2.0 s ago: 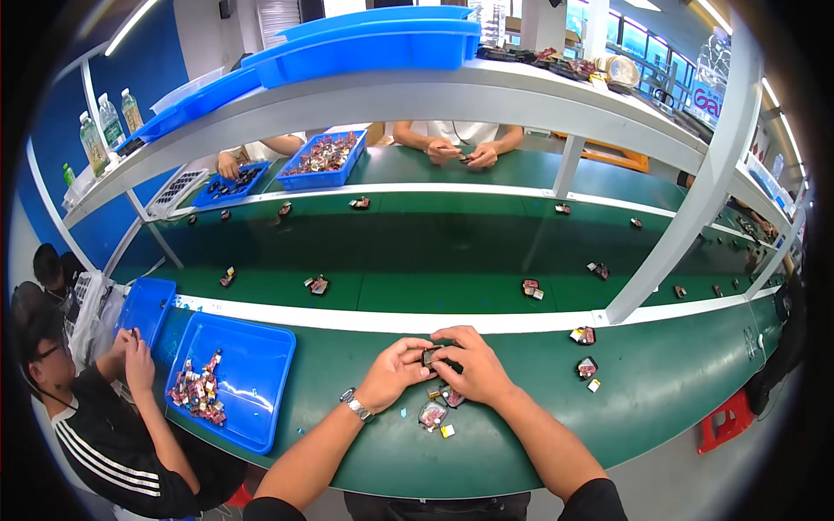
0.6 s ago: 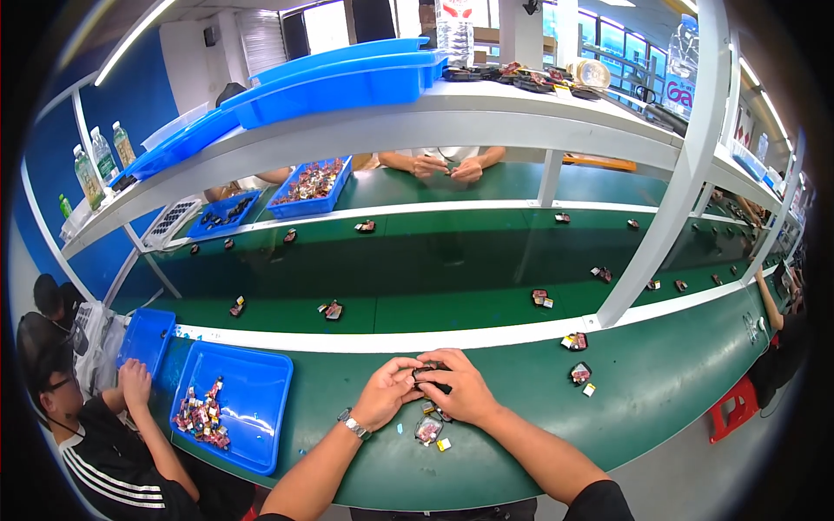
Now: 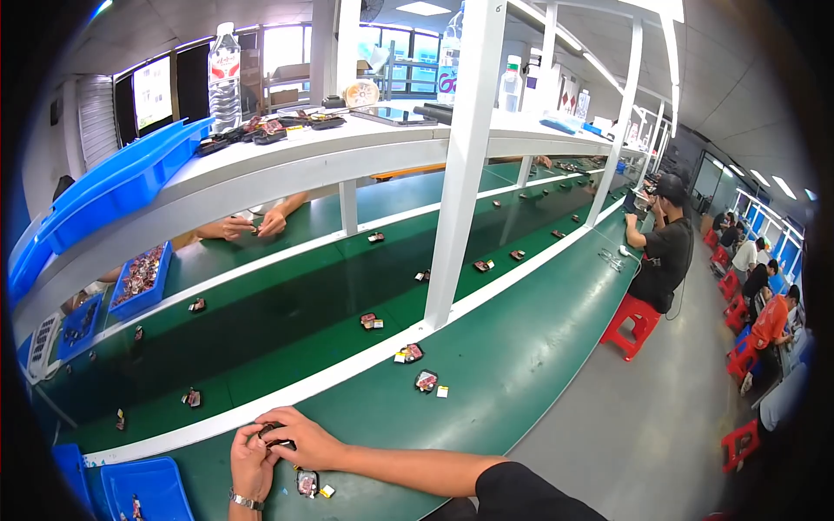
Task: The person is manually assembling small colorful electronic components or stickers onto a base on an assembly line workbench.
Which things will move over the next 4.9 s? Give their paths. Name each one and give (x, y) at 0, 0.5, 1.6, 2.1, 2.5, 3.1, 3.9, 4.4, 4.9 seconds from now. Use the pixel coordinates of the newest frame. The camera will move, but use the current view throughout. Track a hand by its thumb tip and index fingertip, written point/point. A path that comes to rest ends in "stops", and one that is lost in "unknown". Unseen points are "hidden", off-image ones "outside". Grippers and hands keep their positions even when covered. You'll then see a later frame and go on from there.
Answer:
small black electronic module with red circuit board: (270, 434) (272, 427) (227, 436) (225, 437) (225, 441) (227, 441) (248, 367) (281, 352) (281, 352)
small black electronic module with red circuit board: (193, 397) (193, 397) (193, 397) (193, 397) (193, 397) (193, 397) (193, 397) (244, 377) (275, 440)
left hand: (266, 442)/(261, 429) (262, 439)/(258, 428) (269, 438)/(270, 425) (269, 439)/(270, 425) (269, 438)/(269, 425) (270, 438)/(271, 426) (260, 425)/(253, 411) (252, 431)/(251, 424) (239, 428)/(254, 426)
right hand: (275, 449)/(267, 444) (277, 448)/(266, 442) (285, 441)/(274, 433) (283, 438)/(274, 433) (284, 438)/(275, 434) (288, 440)/(275, 431) (279, 366)/(279, 354) (247, 384)/(260, 363) (285, 445)/(271, 419)

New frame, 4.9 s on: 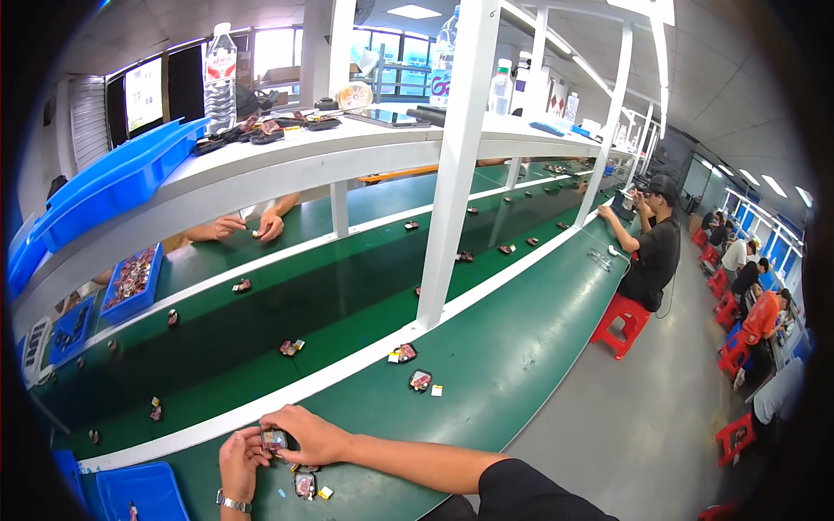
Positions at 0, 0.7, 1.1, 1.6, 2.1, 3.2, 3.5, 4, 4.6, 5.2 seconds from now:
small black electronic module with red circuit board: (274, 440) (221, 456) (226, 454) (238, 453) (240, 447) (244, 447) (247, 444) stops
left hand: (234, 431)/(250, 429) (267, 445)/(266, 423) (271, 448)/(267, 425) (274, 448)/(273, 429) (266, 444)/(268, 430) stops
right hand: (281, 447)/(267, 420) (289, 451)/(279, 442) (284, 449)/(280, 443) (286, 452)/(285, 446) (278, 448)/(273, 441) (277, 446)/(269, 439) (278, 445)/(270, 440) (277, 447)/(267, 439) (276, 446)/(263, 435) (280, 443)/(270, 436)

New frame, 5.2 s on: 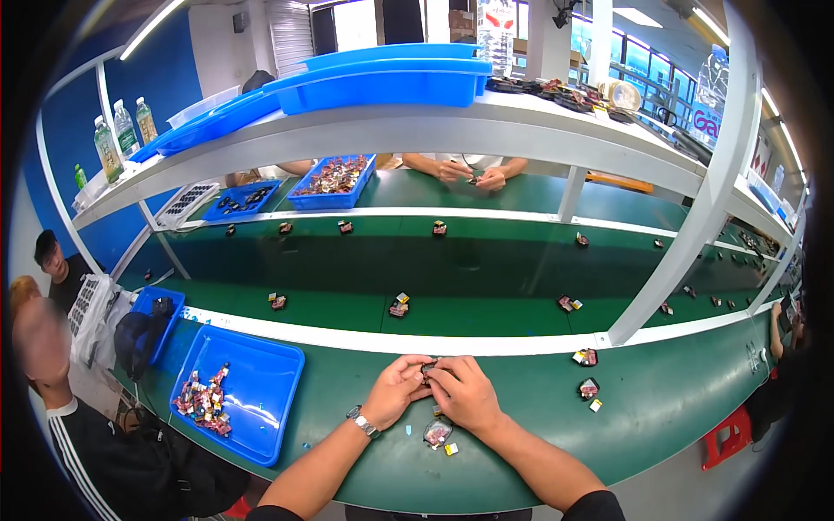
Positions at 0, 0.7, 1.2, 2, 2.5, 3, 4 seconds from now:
small black electronic module with red circuit board: (429, 371) (431, 372) (425, 368) (491, 302) stops
small black electronic module with red circuit board: (399, 309) (399, 309) (399, 309) (424, 309) (423, 390) (439, 386) (446, 388)
right hand: (437, 384)/(433, 374) (436, 381)/(432, 372) (422, 385)/(422, 366) (418, 321)/(449, 303) (439, 396)/(438, 365) (441, 394)/(435, 378) (439, 393)/(437, 386)

